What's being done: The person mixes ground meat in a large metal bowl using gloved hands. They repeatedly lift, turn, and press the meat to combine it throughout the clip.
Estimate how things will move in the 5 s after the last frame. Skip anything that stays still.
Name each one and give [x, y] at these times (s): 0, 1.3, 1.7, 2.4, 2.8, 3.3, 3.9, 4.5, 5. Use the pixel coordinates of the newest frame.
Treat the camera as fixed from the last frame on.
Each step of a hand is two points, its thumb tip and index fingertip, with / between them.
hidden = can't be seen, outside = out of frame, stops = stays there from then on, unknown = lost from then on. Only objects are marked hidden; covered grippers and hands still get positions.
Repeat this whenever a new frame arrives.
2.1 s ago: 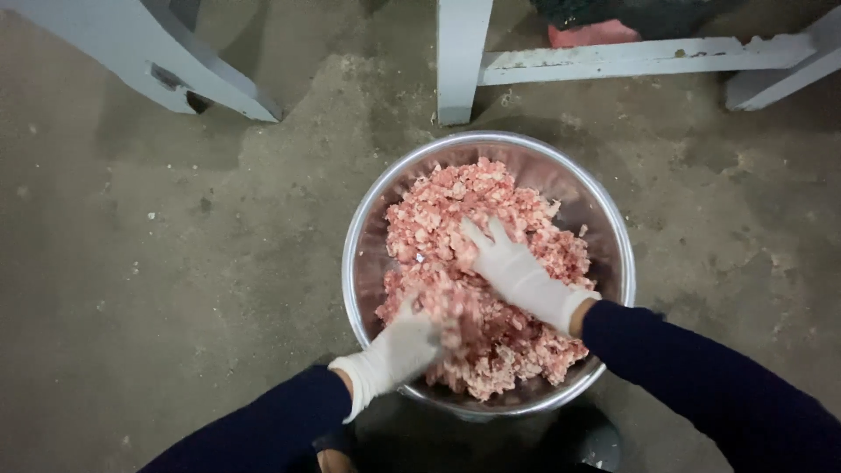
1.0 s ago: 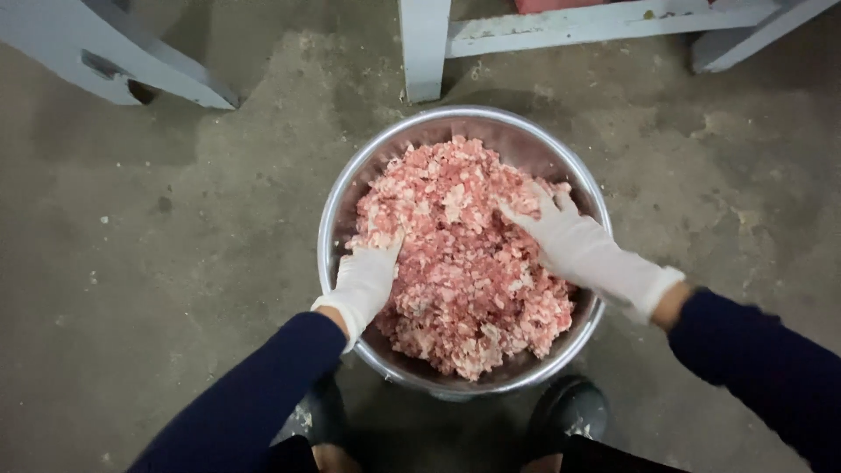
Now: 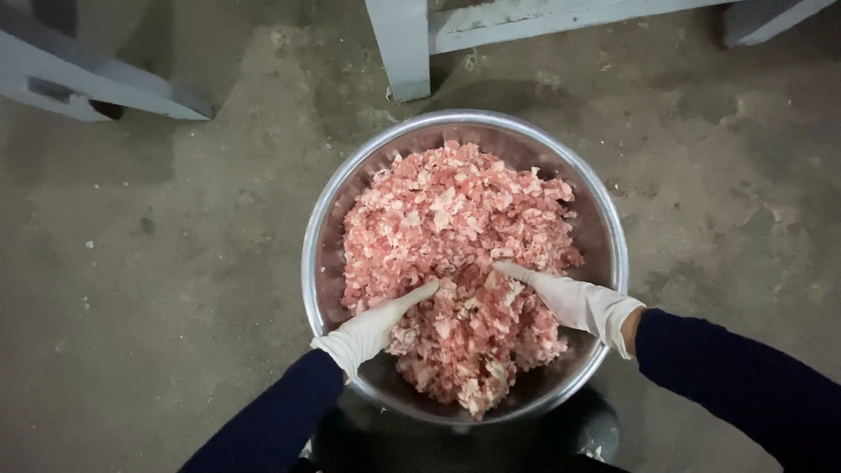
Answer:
ground meat: [460, 273] [447, 280] [450, 289] [450, 280] [451, 267] [454, 265] [449, 280] stops
left hand: [384, 293]/[421, 278] [429, 290]/[418, 259] [420, 303]/[429, 248] [425, 321]/[390, 293] [437, 297]/[419, 300] [440, 301]/[423, 301] [445, 313]/[415, 290] [458, 305]/[411, 249] [446, 291]/[415, 246]
right hand: [530, 281]/[511, 258] [506, 232]/[512, 215] [491, 264]/[483, 210] [500, 330]/[530, 302] [491, 286]/[490, 291] [473, 297]/[471, 289] [480, 310]/[493, 269] [474, 272]/[485, 214] [491, 282]/[500, 213]

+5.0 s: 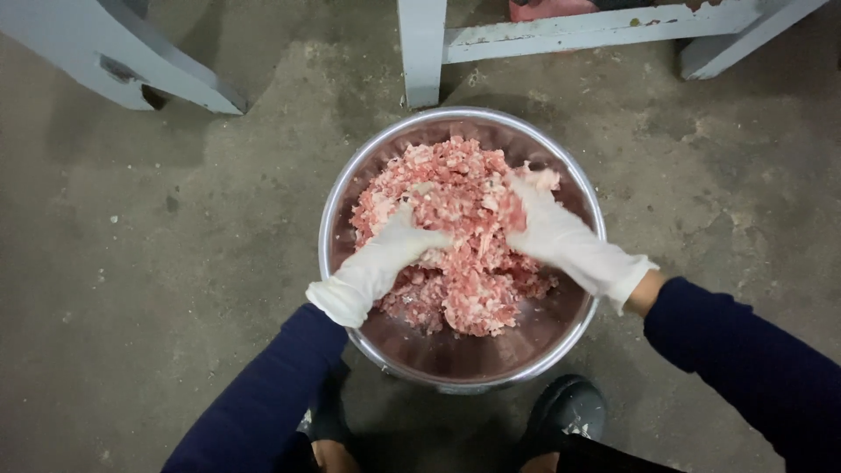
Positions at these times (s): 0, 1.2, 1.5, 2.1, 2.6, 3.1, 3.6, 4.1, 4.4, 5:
left hand: [455, 242]/[427, 214] [435, 236]/[428, 171] [422, 228]/[416, 213] [419, 247]/[413, 223] [448, 325]/[467, 303] [398, 293]/[408, 279] [408, 269]/[368, 217] [451, 274]/[455, 225] [473, 337]/[490, 288] [410, 319]/[421, 311]
right hand: [493, 241]/[501, 187] [477, 264]/[490, 225] [439, 249]/[425, 177] [507, 247]/[470, 217] [505, 249]/[477, 217] [455, 214]/[430, 186] [420, 273]/[418, 264] [495, 297]/[473, 276] [498, 217]/[473, 183] [474, 311]/[440, 285]

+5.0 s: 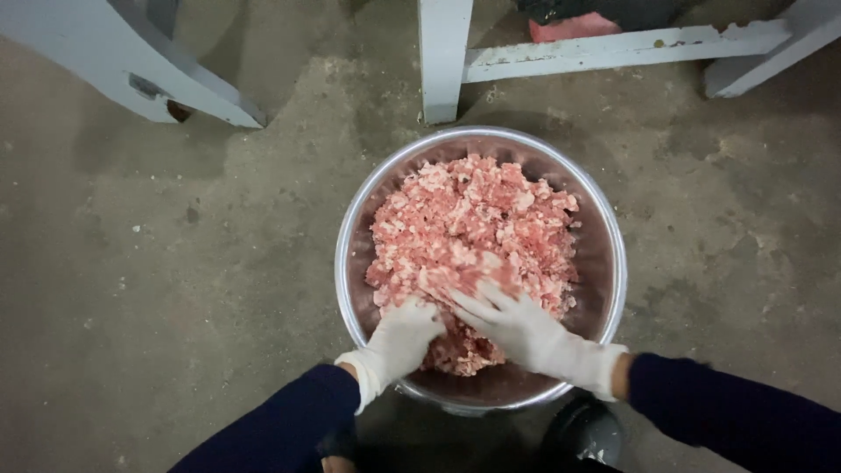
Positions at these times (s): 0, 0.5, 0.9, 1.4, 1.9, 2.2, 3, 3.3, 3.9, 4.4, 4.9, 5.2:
ground meat: [473, 260] [472, 263] [477, 262] [474, 265] [479, 265] [473, 261] [482, 255] [499, 278] [502, 299] [491, 294] [477, 298] [481, 292]
left hand: [423, 338]/[435, 330] [425, 278]/[415, 249] [411, 258]/[419, 229] [447, 313]/[470, 297] [400, 275]/[374, 245] [401, 246]/[374, 237] [415, 176]/[406, 198] [468, 269]/[446, 220] [448, 317]/[473, 298] [454, 356]/[466, 280] [435, 312]/[427, 284] [438, 234]/[403, 218]
right hand: [489, 333]/[455, 307] [489, 245]/[486, 203] [466, 333]/[432, 309] [488, 247]/[486, 207] [432, 304]/[415, 277] [493, 275]/[482, 209] [440, 153]/[450, 160] [490, 210]/[477, 187] [566, 337]/[531, 303] [514, 286]/[514, 212] [512, 293]/[479, 240] [544, 294]/[582, 267]

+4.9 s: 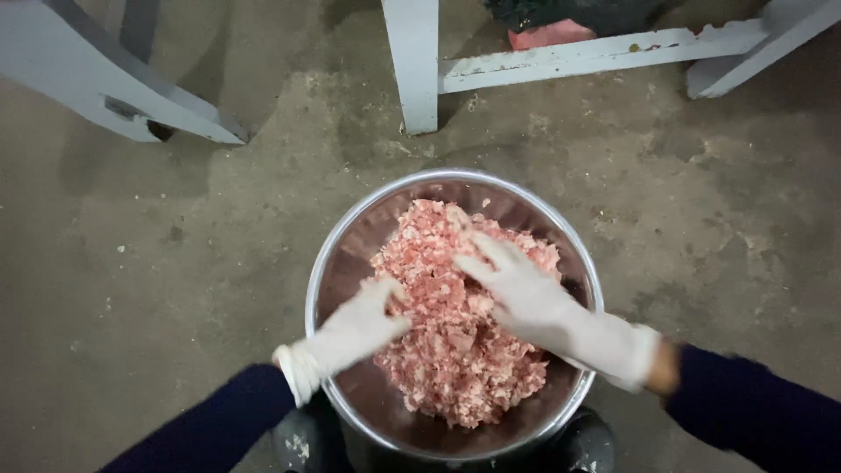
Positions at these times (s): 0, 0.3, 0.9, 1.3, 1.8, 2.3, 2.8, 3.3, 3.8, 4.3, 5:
ground meat: [460, 315] [466, 308] [464, 281] [468, 314] [455, 328] [454, 333] [449, 330] [454, 319] [447, 337] stops
left hand: [417, 331]/[410, 302] [420, 251]/[387, 235] [460, 162]/[452, 176] [428, 207]/[446, 210] [423, 413]/[445, 359] [393, 379]/[418, 376] [379, 325]/[387, 268] [461, 241]/[441, 215] [442, 334]/[444, 236] [399, 385]/[403, 395] [390, 386]/[418, 353]
right hand: [495, 310]/[460, 257] [528, 310]/[568, 279] [476, 219]/[486, 220] [468, 302]/[473, 244] [475, 427]/[453, 376] [450, 388]/[411, 309] [513, 362]/[482, 286] [458, 289]/[462, 226] [461, 368]/[456, 255] [466, 398]/[449, 386] [505, 308]/[498, 289]

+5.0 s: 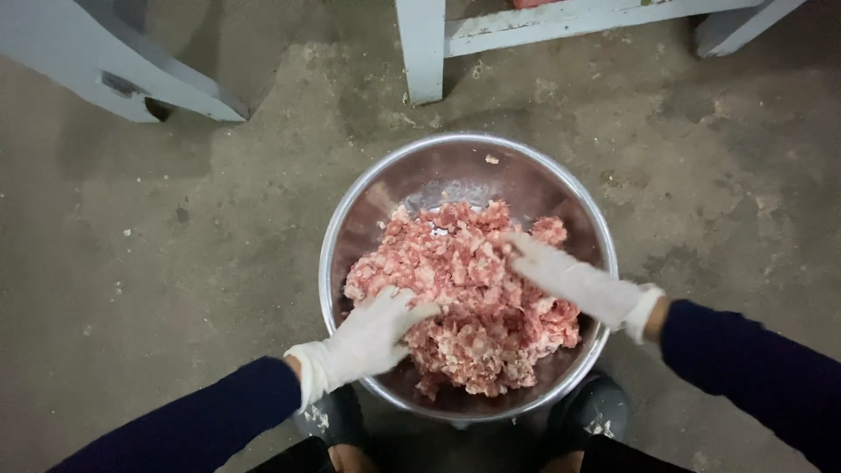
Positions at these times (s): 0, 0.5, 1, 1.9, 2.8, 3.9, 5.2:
ground meat: [463, 297] [465, 298] [463, 298] [468, 294] [476, 272] [491, 232] [473, 290]
left hand: [407, 347]/[434, 314] [461, 317]/[476, 271] [449, 319]/[456, 311] [415, 319]/[392, 264] [489, 360]/[490, 369] [426, 136]/[424, 163] [436, 260]/[445, 241]
right hand: [516, 271]/[508, 253] [487, 302]/[478, 283] [494, 274]/[488, 251] [535, 344]/[506, 308] [536, 270]/[475, 261] [509, 120]/[492, 161] [494, 340]/[427, 328]

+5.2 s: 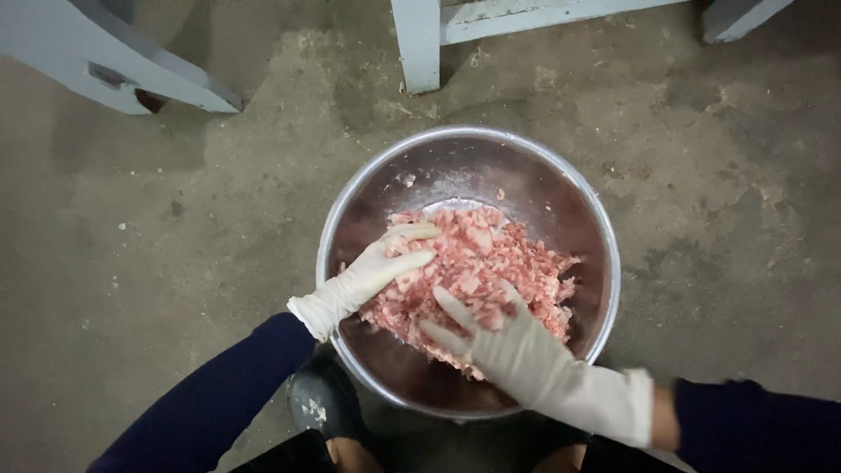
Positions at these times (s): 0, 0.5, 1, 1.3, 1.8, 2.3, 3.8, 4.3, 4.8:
ground meat: [470, 286] [469, 282] [464, 278] [465, 277] [467, 277] [471, 281] [471, 266] [469, 272] [460, 280]
left hand: [433, 257]/[442, 237] [474, 307]/[477, 254] [478, 337]/[494, 287] [463, 316]/[512, 281] [431, 350]/[406, 274] [407, 302]/[426, 242] [448, 338]/[431, 254] [424, 285]/[413, 240] [399, 272]/[388, 225]
right hand: [492, 337]/[423, 326] [485, 343]/[463, 318] [468, 269]/[466, 278] [494, 246]/[456, 230] [428, 208]/[432, 187] [468, 292]/[454, 285] [533, 363]/[509, 279] [454, 305]/[433, 257] [455, 243]/[443, 199]

